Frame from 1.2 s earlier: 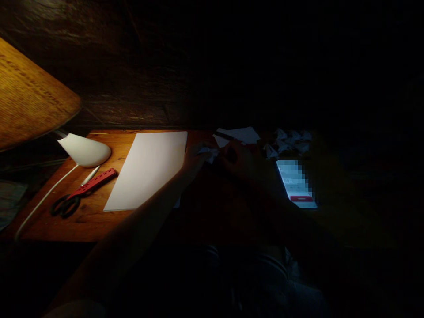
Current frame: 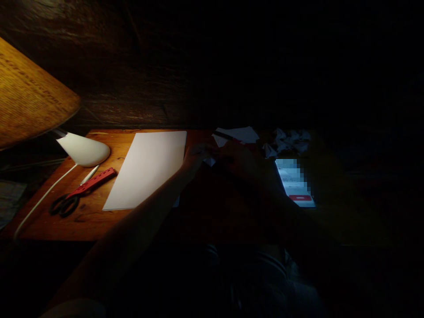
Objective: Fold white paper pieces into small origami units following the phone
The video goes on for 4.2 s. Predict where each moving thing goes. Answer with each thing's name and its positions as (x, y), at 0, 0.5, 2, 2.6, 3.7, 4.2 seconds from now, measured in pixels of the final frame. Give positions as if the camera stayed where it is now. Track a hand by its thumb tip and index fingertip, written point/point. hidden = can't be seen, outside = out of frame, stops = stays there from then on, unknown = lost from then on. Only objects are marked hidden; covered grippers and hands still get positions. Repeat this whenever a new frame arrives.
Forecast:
right hand: (220, 158)/(218, 161) (222, 158)/(215, 159) (216, 153)/(221, 156) (219, 153)/(221, 150) stops

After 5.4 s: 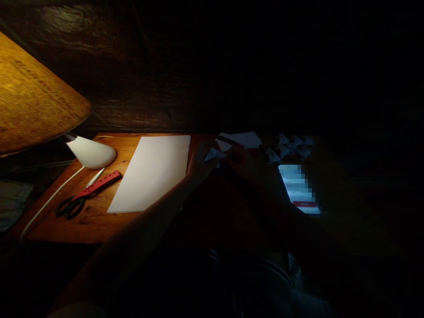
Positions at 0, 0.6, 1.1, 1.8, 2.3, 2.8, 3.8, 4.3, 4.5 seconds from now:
left hand: (220, 159)/(216, 146) (221, 158)/(218, 158) (222, 161)/(217, 162) stops

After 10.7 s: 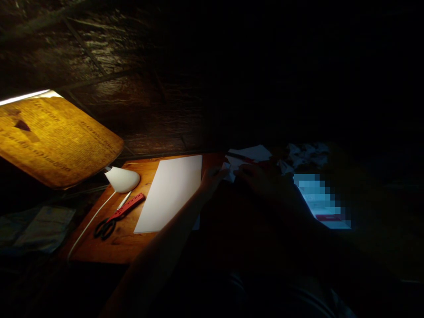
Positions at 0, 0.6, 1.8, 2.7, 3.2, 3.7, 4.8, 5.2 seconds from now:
left hand: (231, 169)/(229, 173) (232, 171)/(229, 175) (231, 170)/(227, 170) (232, 171)/(229, 174) (231, 172)/(229, 176) (230, 173)/(228, 175) (235, 177)/(233, 178) (234, 176)/(233, 177)
right hand: (232, 169)/(238, 178) (234, 172)/(237, 178) (233, 179)/(232, 178) (236, 171)/(238, 171) (234, 171)/(232, 171) (235, 173)/(231, 172) (237, 171)/(236, 173) (234, 169)/(236, 173)

